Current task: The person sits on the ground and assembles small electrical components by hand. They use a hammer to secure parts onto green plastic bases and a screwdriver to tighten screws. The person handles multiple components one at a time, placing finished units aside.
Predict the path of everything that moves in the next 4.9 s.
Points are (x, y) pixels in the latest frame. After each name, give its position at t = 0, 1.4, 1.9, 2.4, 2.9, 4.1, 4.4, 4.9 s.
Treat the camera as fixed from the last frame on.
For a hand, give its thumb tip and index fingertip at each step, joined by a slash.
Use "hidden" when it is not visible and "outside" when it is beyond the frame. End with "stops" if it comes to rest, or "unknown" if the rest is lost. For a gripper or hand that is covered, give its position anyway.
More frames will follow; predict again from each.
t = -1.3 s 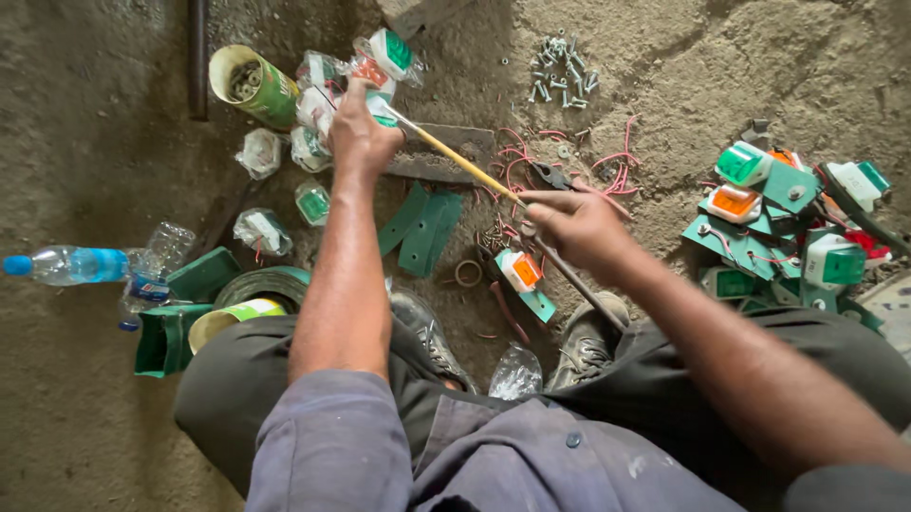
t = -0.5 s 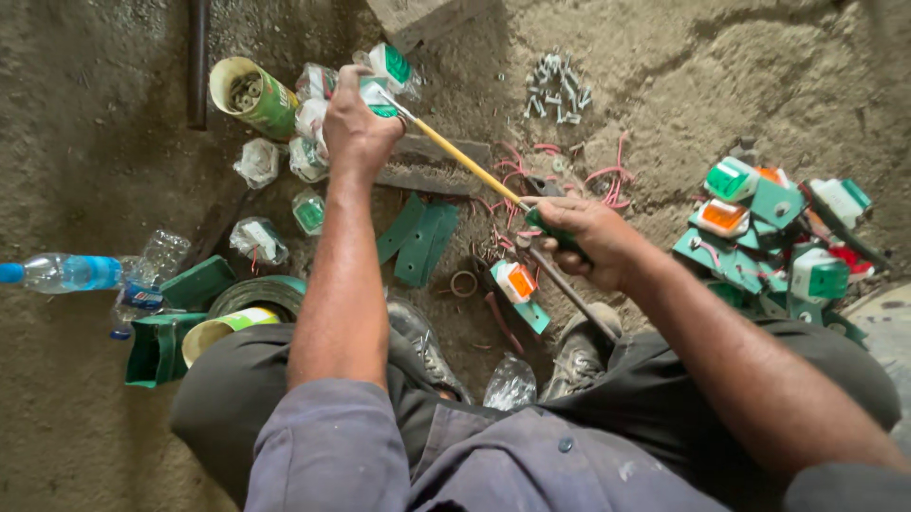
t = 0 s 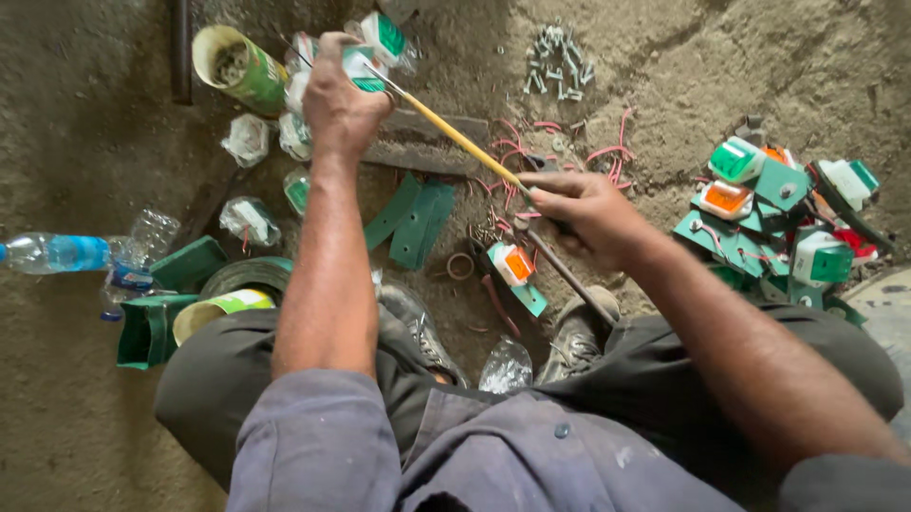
long yellow-shaft screwdriver with green handle: (473, 149) (560, 140) (554, 136) (555, 130) (523, 121) (484, 182) stops
green-lens lamp on green base: (362, 71) (454, 320) (444, 326) stops
orange-lens lamp on green base: (515, 269) (515, 269) (506, 258) (509, 231) (381, 160) (354, 127) (357, 127) (355, 135)
left hand: (383, 90)/(352, 46) (464, 299)/(440, 288) (524, 266)/(476, 270) (514, 232)/(491, 214) (432, 149)/(407, 113) (418, 110)/(387, 101) (420, 110)/(387, 95) (420, 125)/(389, 84)
right hand: (535, 197)/(519, 179) (593, 169)/(598, 160) (594, 168)/(601, 155) (597, 167)/(606, 149) (578, 180)/(586, 147) (536, 239)/(538, 209) stops

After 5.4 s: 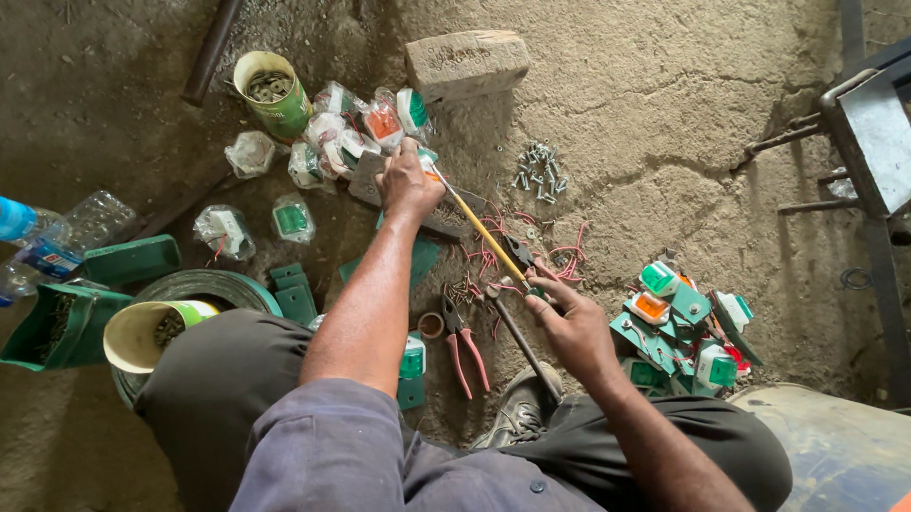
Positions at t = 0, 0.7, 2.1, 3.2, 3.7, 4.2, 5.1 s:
long yellow-shaft screwdriver with green handle: (495, 246) (491, 244) (495, 227) (499, 248) (495, 246) (494, 241) (496, 236)
left hand: (437, 175)/(417, 150) (438, 175)/(423, 146) (431, 165)/(419, 132) stops
right hand: (530, 302)/(532, 279) (526, 302)/(529, 283) (539, 283)/(539, 284) (532, 292)/(528, 293) (530, 288)/(515, 302) (525, 290)/(519, 281) (541, 286)/(530, 269)

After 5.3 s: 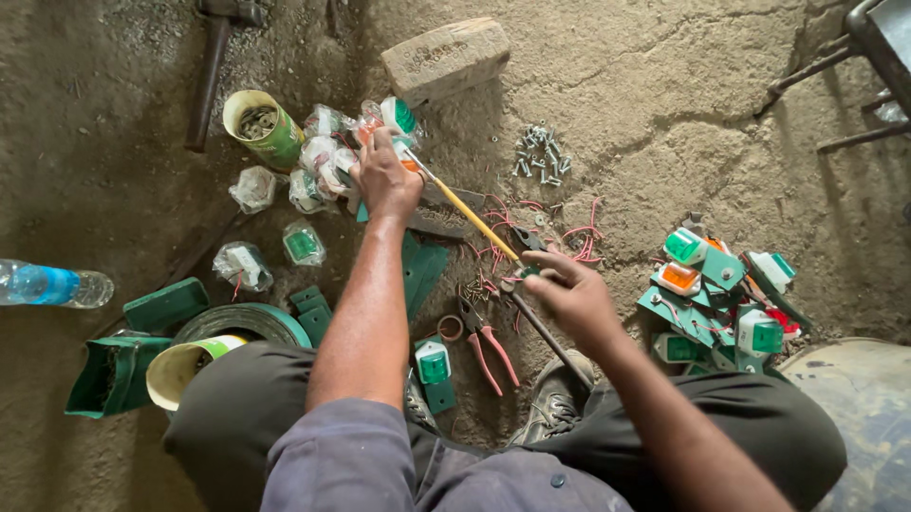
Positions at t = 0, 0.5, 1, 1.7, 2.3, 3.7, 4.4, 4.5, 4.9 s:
long yellow-shaft screwdriver with green handle: (483, 228) (479, 223) (486, 233) (496, 218) (499, 220) (487, 232) (488, 208) (485, 213) (492, 203)
orange-lens lamp on green base: (407, 162) (405, 161) (406, 161) (410, 158) (413, 165) (404, 163) (401, 147) stops
left hand: (414, 168)/(394, 134) (423, 167)/(394, 133) (420, 164)/(394, 129) (413, 164)/(401, 132) (421, 166)/(402, 135) (413, 164)/(391, 133) (408, 145)/(387, 113) (412, 148)/(390, 112) (411, 145)/(393, 106)
right hand: (534, 280)/(526, 259) (538, 273)/(528, 253) (536, 278)/(524, 267) (539, 273)/(554, 262) (541, 272)/(547, 270) (533, 276)/(525, 283) (532, 267)/(538, 246) (530, 262)/(528, 250) (536, 264)/(540, 255)

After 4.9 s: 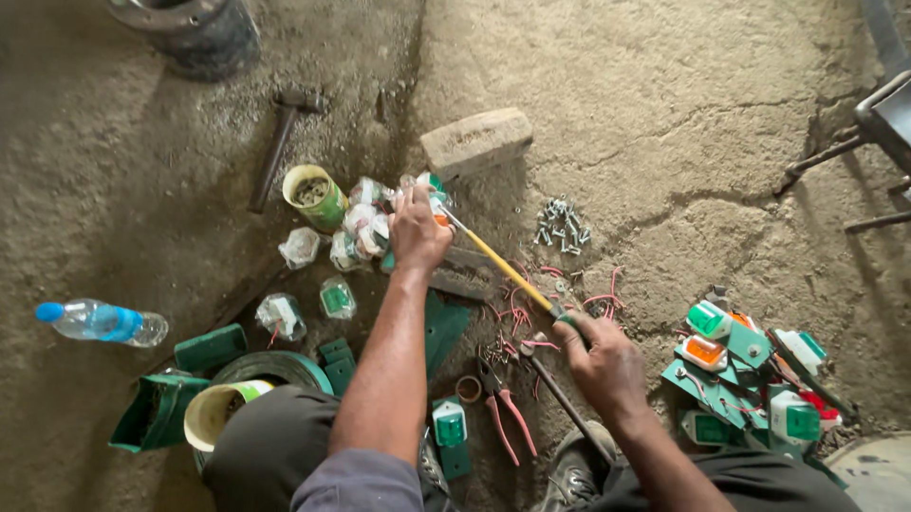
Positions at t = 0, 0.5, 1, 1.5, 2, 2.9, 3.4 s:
right hand: (556, 335)/(561, 327) (562, 343)/(561, 334) (576, 325)/(569, 316) (570, 323)/(556, 312) (564, 329)/(554, 309) (562, 338)/(566, 316) (560, 341)/(562, 319)

